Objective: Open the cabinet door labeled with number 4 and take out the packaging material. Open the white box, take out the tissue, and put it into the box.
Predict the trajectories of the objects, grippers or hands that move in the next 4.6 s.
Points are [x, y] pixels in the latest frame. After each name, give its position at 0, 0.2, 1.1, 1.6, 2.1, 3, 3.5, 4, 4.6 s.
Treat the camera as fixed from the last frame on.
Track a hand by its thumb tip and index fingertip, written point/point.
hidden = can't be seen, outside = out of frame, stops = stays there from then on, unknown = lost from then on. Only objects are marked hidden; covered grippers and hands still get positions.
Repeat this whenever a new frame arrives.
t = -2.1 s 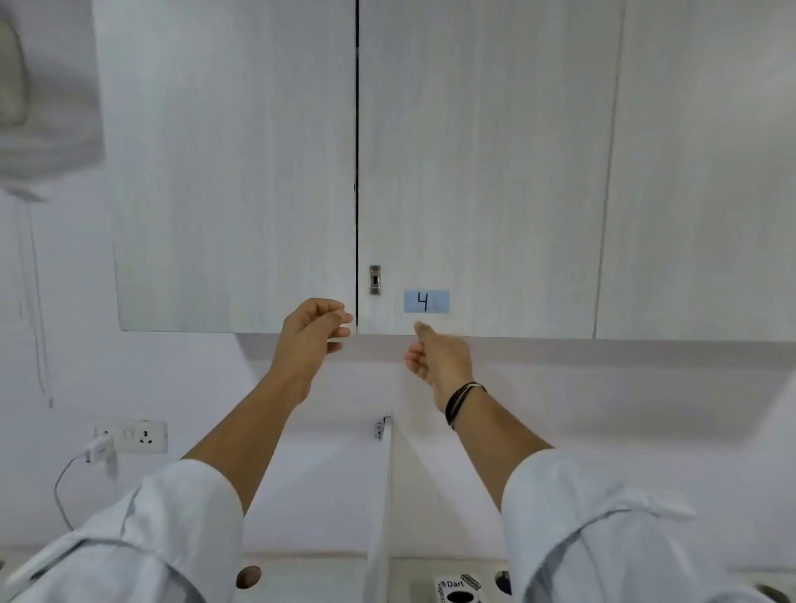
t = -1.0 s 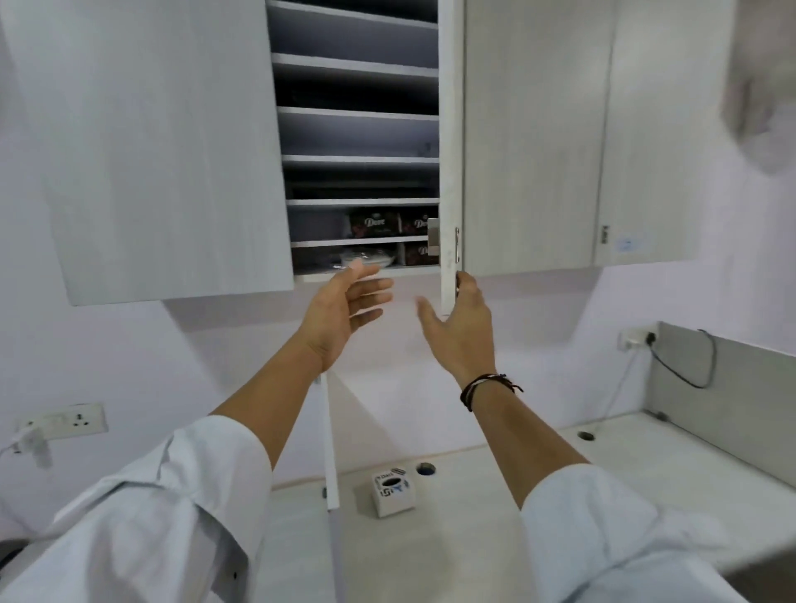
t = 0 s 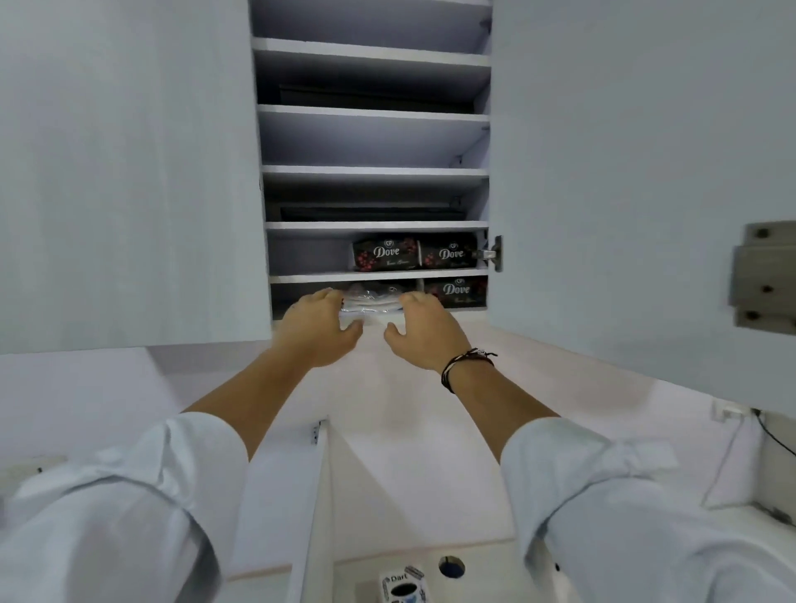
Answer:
Dove plastic tissue wrapper: [371, 301] [363, 301] [420, 563] outside outside outside outside outside outside
white tissue box with stickers: [404, 587] [404, 587] [404, 587] [404, 587] [398, 570] outside outside outside outside
left hand: [358, 321]/[340, 299] [365, 314]/[343, 286] outside outside outside outside outside outside outside
right hand: [392, 326]/[402, 309] [373, 333]/[386, 294] [449, 592]/[447, 557] outside [379, 588]/[406, 593] outside outside outside outside

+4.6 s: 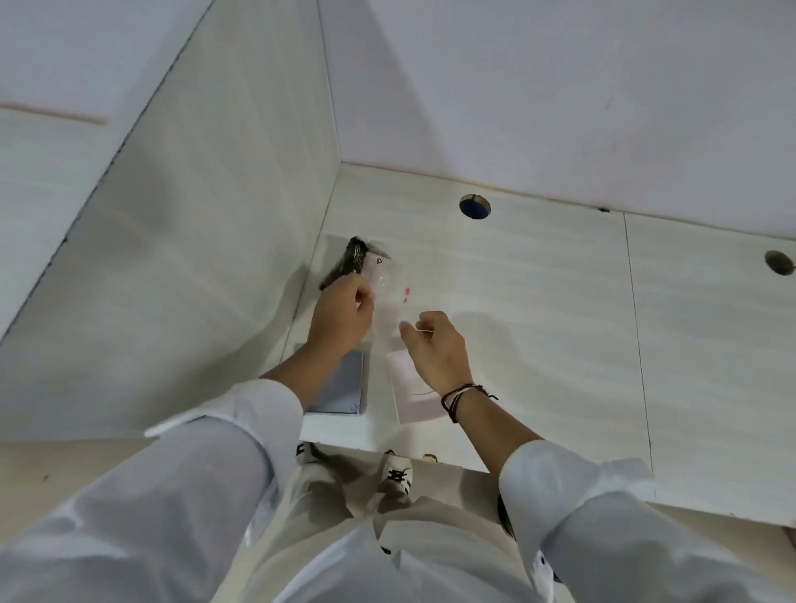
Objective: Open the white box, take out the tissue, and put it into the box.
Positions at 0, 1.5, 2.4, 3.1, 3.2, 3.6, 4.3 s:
Dove plastic tissue wrapper: [371, 276] [396, 340] [384, 332] [403, 342] [407, 343] [363, 335] [395, 308]
white tissue box with stickers: [414, 388] [414, 388] [414, 388] [414, 388] [414, 388] [427, 380] [424, 372]
white tissue stack: [381, 280] [412, 335] [409, 387] [423, 382] [426, 385] [424, 372] [424, 372]
left hand: [367, 297]/[367, 300] [366, 310]/[349, 303] [362, 353]/[350, 351] [369, 358]/[359, 347] [370, 358]/[362, 348] [333, 345]/[311, 331] [360, 389]/[346, 390]
right hand: [405, 325]/[418, 320] [415, 339]/[411, 340] [439, 379]/[436, 360] [451, 365]/[450, 364] [451, 371]/[455, 372] [450, 394]/[463, 398] [456, 390]/[461, 392]

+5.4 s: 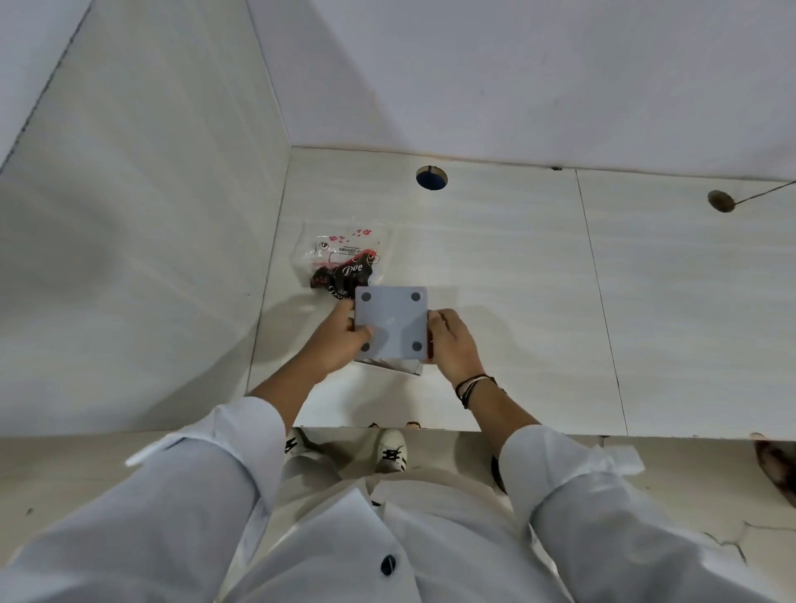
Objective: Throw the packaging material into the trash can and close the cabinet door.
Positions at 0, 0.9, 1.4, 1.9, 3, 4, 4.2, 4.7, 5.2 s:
Dove plastic tissue wrapper: [343, 260] [343, 260] [343, 260] [343, 260] [295, 191] [354, 310] [369, 526] outside [607, 523]
white tissue box with stickers: [396, 363] [396, 363] [396, 363] hidden [387, 206] [321, 165] stops
left hand: [371, 328]/[369, 308] [360, 325]/[355, 320] [367, 318]/[357, 332] [358, 332]/[364, 329] [325, 226]/[316, 205] [377, 334]/[381, 305] [372, 382]/[375, 375] [430, 540]/[445, 546] [551, 478]/[553, 479]
right hand: [428, 314]/[424, 326] [406, 341]/[422, 357] [419, 321]/[429, 331] [419, 324]/[429, 338] [397, 210]/[412, 214] [412, 293]/[400, 300] [425, 386]/[430, 379] [600, 586]/[580, 572] [575, 505]/[570, 523]

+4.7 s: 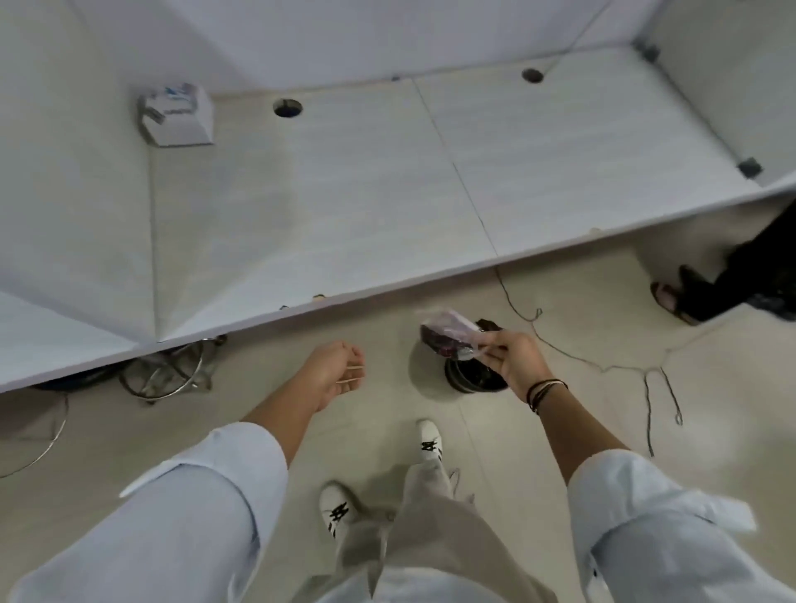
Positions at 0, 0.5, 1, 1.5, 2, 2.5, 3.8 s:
Dove plastic tissue wrapper: [450, 334] [499, 356] [487, 357] hidden hidden hidden hidden
left hand: [351, 364]/[361, 359] [466, 327]/[468, 328] [440, 326]/[442, 327] [332, 254]/[337, 252] unknown
right hand: [487, 346]/[475, 348] [501, 354]/[502, 370] [481, 373]/[477, 375] [388, 276]/[381, 268] unknown

